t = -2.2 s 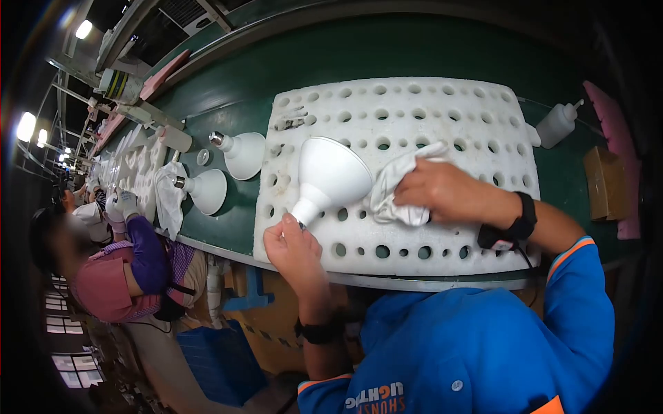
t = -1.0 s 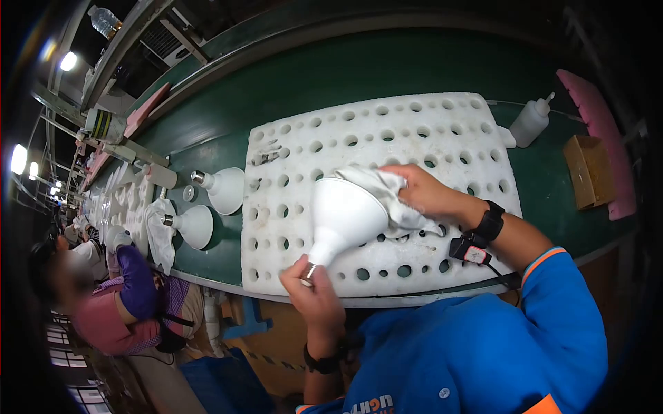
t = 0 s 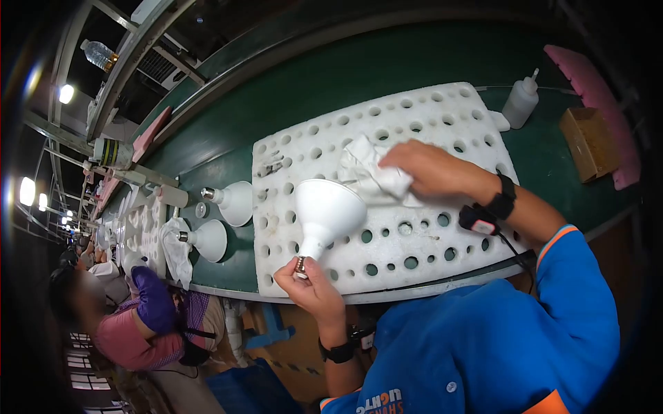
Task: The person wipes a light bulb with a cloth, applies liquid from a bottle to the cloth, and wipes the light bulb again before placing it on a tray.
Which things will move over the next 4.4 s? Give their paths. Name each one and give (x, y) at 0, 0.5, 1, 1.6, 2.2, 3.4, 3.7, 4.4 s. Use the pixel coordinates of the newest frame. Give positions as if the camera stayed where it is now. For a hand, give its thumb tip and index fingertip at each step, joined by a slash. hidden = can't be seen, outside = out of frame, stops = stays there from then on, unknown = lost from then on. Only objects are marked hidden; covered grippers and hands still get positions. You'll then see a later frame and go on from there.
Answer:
white reflector light bulb: (327, 214) (363, 202) (380, 199) (373, 198) (368, 196) (377, 193) (377, 182) (385, 183)
white cloth: (375, 174) (416, 159) (416, 159) (416, 159) (416, 159) (368, 152) (429, 214) (407, 147)
small white sponge pad: (499, 121) (499, 121) (494, 113) (391, 164) (493, 107) (502, 119) stops
left hand: (305, 263)/(299, 261) (306, 240)/(308, 240) (329, 228)/(326, 229) (329, 229)/(325, 230) (316, 227)/(317, 234) (331, 208)/(334, 213) (319, 204)/(325, 207) (337, 207)/(338, 211)
right hand: (406, 181)/(384, 165) (482, 127)/(471, 120) (506, 128)/(497, 114) (412, 181)/(401, 173) (503, 111)/(501, 106) (391, 166)/(372, 154) (441, 222)/(433, 218) (411, 154)/(391, 139)

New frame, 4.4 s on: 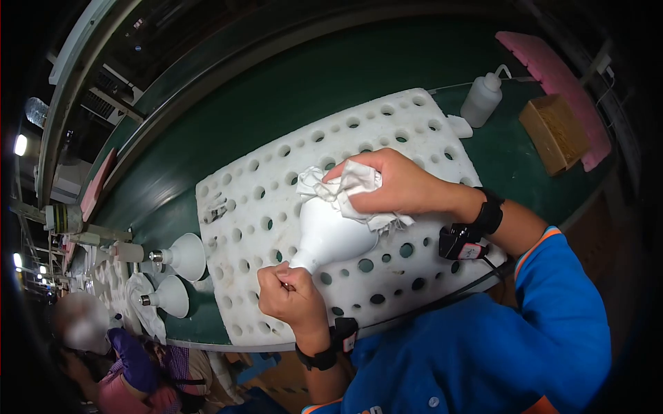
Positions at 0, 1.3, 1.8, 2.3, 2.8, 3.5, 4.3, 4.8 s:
white reflector light bulb: (331, 233) (291, 255) (287, 263) (309, 259) (298, 274) (294, 262) (310, 262) (313, 255)
white cloth: (350, 190) (373, 234) (389, 214) stops
left hand: (282, 271)/(285, 272) (258, 276)/(267, 276) (246, 292)/(259, 291) (264, 304)/(268, 300) (248, 303)/(264, 301) (261, 295)/(273, 288) (271, 316)/(273, 306) (261, 289)/(276, 283)
right hand: (355, 201)/(330, 185) (408, 257)/(372, 244) (329, 301)/(305, 266) (330, 251)/(308, 222) (340, 293)/(292, 247) (339, 290)/(293, 266) (331, 294)/(293, 229) (327, 241)/(295, 228)

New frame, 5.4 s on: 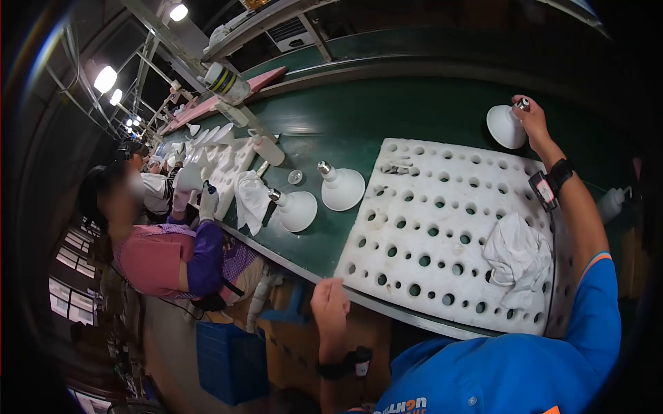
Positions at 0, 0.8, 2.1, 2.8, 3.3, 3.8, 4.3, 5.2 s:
white reflector light bulb: (340, 186) (312, 178) (482, 254) (452, 243) (453, 241) (455, 232) (462, 233) (460, 235)
left hand: (337, 280)/(340, 281) (317, 296)/(321, 296) (462, 237)/(451, 242) (413, 242)/(415, 253) (413, 230)/(419, 241) (416, 219)/(421, 229) (429, 216)/(429, 224) (431, 223)/(430, 231)
right hand: (513, 111)/(511, 100) (307, 180)/(306, 164) (511, 244)/(510, 217) (503, 254)/(492, 223) (500, 261)/(488, 205) (500, 259)/(491, 193) (502, 254)/(494, 202) (496, 244)/(488, 203)

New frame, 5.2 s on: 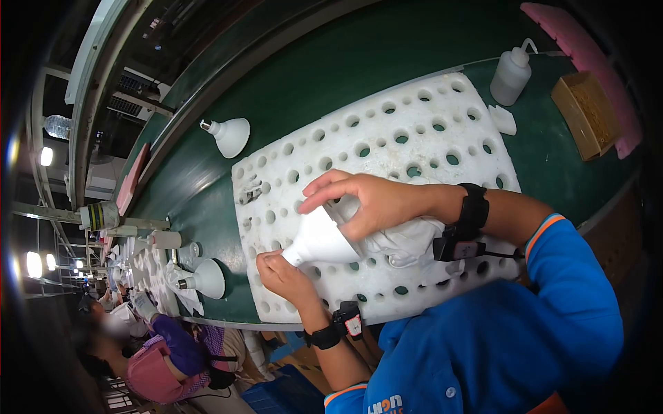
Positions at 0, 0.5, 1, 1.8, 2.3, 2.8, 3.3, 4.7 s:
white reflector light bulb: (321, 237) (328, 238) (336, 231) (352, 245) (347, 233) (360, 236) (363, 232) (354, 192)
small white sponge pad: (502, 120) (502, 120) (502, 120) (502, 120) (502, 120) (502, 120) (502, 120) (494, 106)
left hand: (272, 256)/(282, 259) (276, 257)/(286, 258) (280, 260)/(290, 256) (298, 277)/(309, 269) (289, 259)/(305, 259) (306, 266)/(316, 265) (307, 266)/(318, 263) (315, 212)/(308, 213)
right hand: (347, 241)/(304, 209) (350, 228)/(306, 200) (350, 206)/(317, 194) (363, 217)/(333, 200) (386, 243)/(328, 192) (380, 223)/(338, 194) (380, 208)/(340, 196) (502, 122)/(495, 109)

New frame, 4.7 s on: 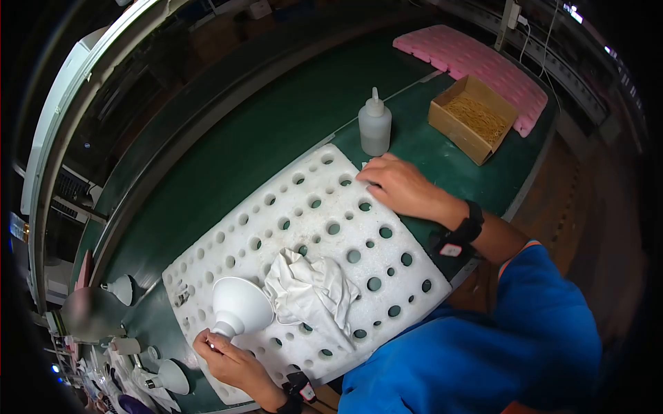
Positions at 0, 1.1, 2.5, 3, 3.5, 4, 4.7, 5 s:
white reflector light bulb: (239, 307) (243, 324) (243, 325) (251, 322) (250, 316) (256, 328) (234, 317) (235, 313)
small white sponge pad: (367, 171) (221, 359) (226, 369) (204, 350) (227, 370) (215, 333) (205, 283) (271, 274)
left hand: (210, 333)/(209, 331) (246, 380)/(235, 375) (256, 379)/(249, 381) (235, 380)/(238, 377) (261, 373)/(252, 377) (235, 383)/(243, 379) (202, 342)/(202, 346) (247, 321)/(237, 315)
right hand: (373, 190)/(362, 179) (252, 366)/(247, 368) (251, 368)/(246, 371) (236, 341)/(226, 343) (250, 364)/(240, 366) (237, 322)/(229, 322) (230, 276)/(222, 275) (308, 276)/(287, 280)

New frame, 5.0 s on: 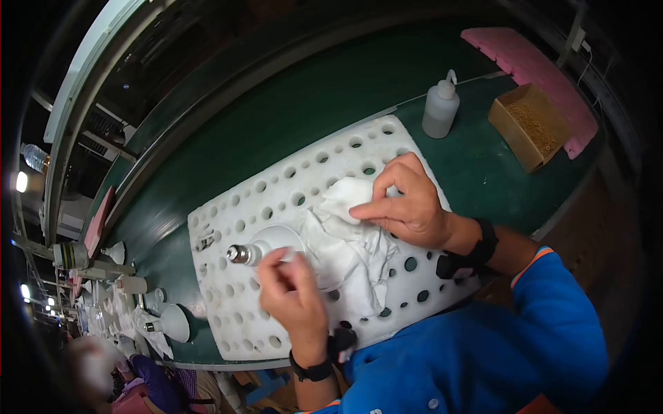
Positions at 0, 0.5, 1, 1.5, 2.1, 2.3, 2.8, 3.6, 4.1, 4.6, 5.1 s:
white reflector light bulb: (271, 252) (271, 252) (271, 252) (271, 252) (271, 252) (271, 252) (272, 257) (273, 280) (284, 285) (268, 279) (272, 275)
small white sponge pad: (347, 197) (345, 212) (326, 222) (320, 228) (314, 236) (303, 244) (269, 210) (251, 264) (247, 285) (250, 264) (255, 258)
plastic squeeze bottle: (440, 110) (440, 110) (424, 127) (409, 151) (443, 120) stops
left hand: (296, 254)/(284, 248) (348, 224)/(349, 237) (330, 241)/(326, 251) unknown
right hand: (370, 215)/(355, 211) (455, 130)/(468, 98) (417, 148)/(419, 101) (411, 160)/(399, 126) (458, 114)/(480, 76) (361, 220)/(338, 197) (282, 224)/(273, 206) (269, 284)/(261, 285) (270, 289)/(252, 289) (264, 270)/(257, 271) (273, 260)/(258, 259)

